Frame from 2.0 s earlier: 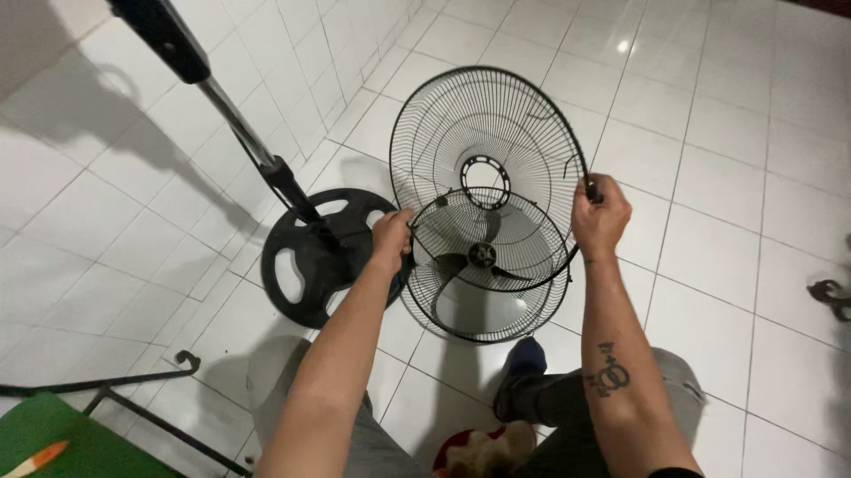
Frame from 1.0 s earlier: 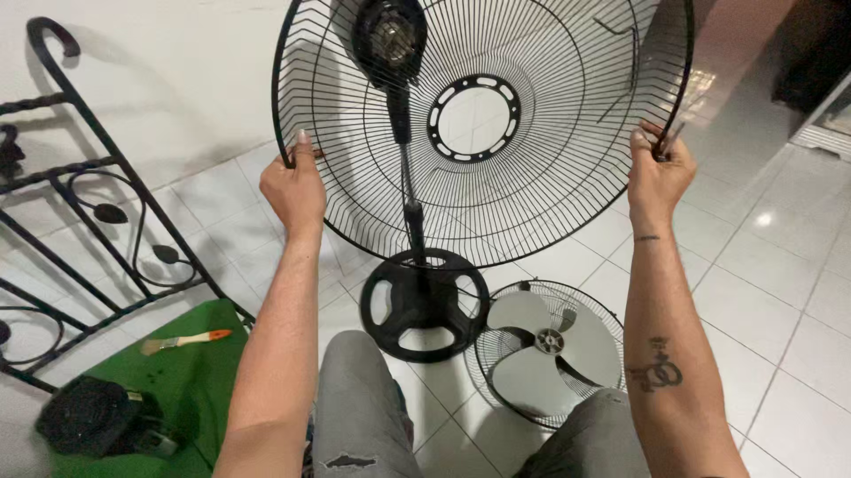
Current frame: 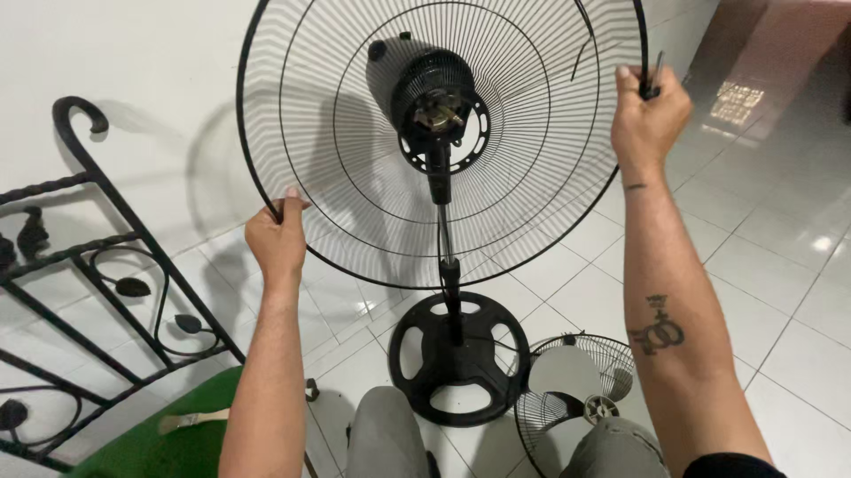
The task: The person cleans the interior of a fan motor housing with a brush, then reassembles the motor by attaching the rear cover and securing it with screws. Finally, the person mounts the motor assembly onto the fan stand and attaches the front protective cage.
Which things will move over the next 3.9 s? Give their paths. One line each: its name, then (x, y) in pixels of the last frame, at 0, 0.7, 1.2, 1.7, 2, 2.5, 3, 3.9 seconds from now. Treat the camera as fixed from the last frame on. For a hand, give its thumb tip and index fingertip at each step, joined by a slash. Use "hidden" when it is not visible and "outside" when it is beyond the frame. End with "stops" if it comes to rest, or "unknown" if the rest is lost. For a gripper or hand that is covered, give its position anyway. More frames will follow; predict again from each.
black wire rear fan grille: (443, 119) (425, 75) (401, 51) (396, 51) (389, 58) (394, 72) (408, 88) (407, 79)
black-handled screwdriver: (654, 77) outside (541, 131) (536, 119) (535, 115) (537, 113) (546, 124) (554, 130)
left hand: (293, 184)/(305, 205) (247, 112)/(267, 152) (231, 118)/(259, 159) (235, 130)/(261, 160) (237, 146)/(264, 179) (251, 168)/(272, 188) (267, 181)/(286, 200) (388, 225)/(381, 212)
right hand: (626, 70)/(628, 77) outside (528, 128)/(541, 122) (528, 114)/(536, 112) (529, 110)/(538, 108) (532, 112)/(546, 105) (539, 121)/(556, 114) (543, 114)/(595, 99)

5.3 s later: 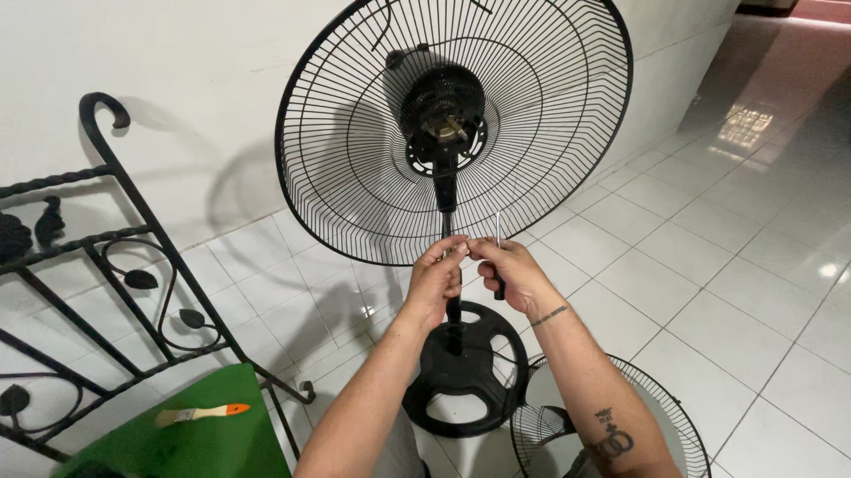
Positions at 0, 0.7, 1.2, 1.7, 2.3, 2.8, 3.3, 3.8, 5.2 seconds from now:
black wire rear fan grille: (449, 130) (449, 130) (449, 130) (449, 130) (472, 125) (473, 114) (446, 101) (449, 99) (452, 94)
black-handled screwdriver: (500, 259) (475, 260) (468, 252) (496, 233) (510, 132) (499, 118) (480, 93) (465, 85) (462, 68)
small metal screw: (465, 244) (445, 234) (450, 234) (472, 204) (493, 111) (481, 100) (468, 78) (452, 73) hidden
left hand: (459, 248)/(462, 245) (436, 230)/(435, 240) (448, 231)/(446, 240) (469, 200)/(462, 212) (415, 259)/(416, 268) (406, 231)/(426, 250) (402, 228)/(426, 249) (402, 225)/(425, 247) (403, 221)/(425, 241)
right hand: (477, 243)/(473, 249) (471, 267)/(461, 243) (471, 265)/(461, 232) (482, 237)/(474, 203) (513, 145)/(500, 110) (502, 132)/(489, 101) (486, 107)/(471, 79) (478, 99)/(461, 73) (472, 80)/(474, 67)

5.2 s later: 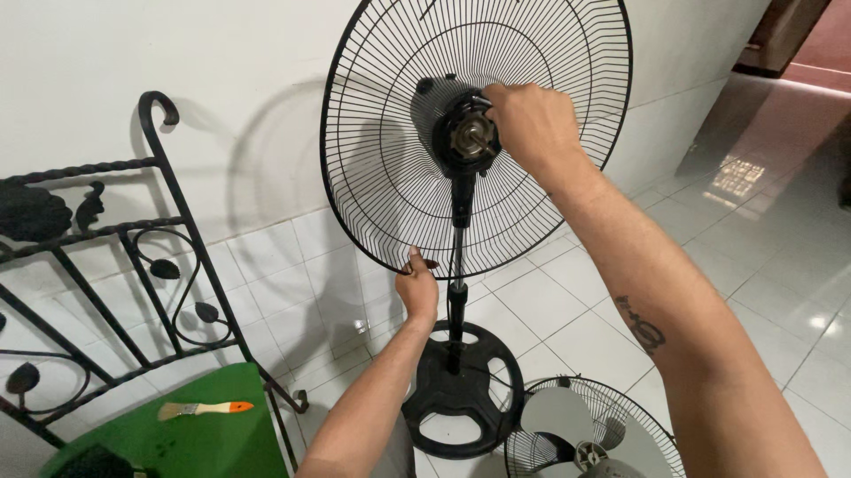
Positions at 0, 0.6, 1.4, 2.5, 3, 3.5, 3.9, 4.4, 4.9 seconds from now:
right hand: (494, 114)/(496, 102) (491, 109)/(493, 95) (494, 114)/(511, 96) (491, 100)/(513, 97) (498, 105)/(515, 102) (493, 108)/(518, 100) (494, 106)/(513, 94) (492, 104)/(509, 94) (498, 113)/(513, 88)

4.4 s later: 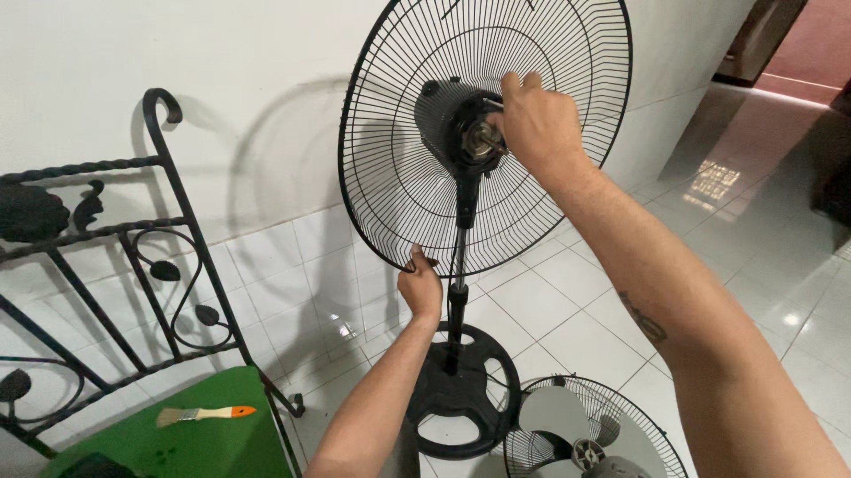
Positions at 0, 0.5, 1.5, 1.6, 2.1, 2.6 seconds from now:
left hand: (415, 245)/(434, 266) (416, 246)/(435, 268) (452, 125)/(443, 84) (464, 159)/(472, 108) (461, 155)/(454, 100) (466, 158)/(443, 98)
right hand: (502, 112)/(519, 103) (507, 120)/(524, 98) (498, 131)/(522, 123) (508, 132)/(522, 112) (514, 132)/(523, 116) (519, 126)/(524, 121)

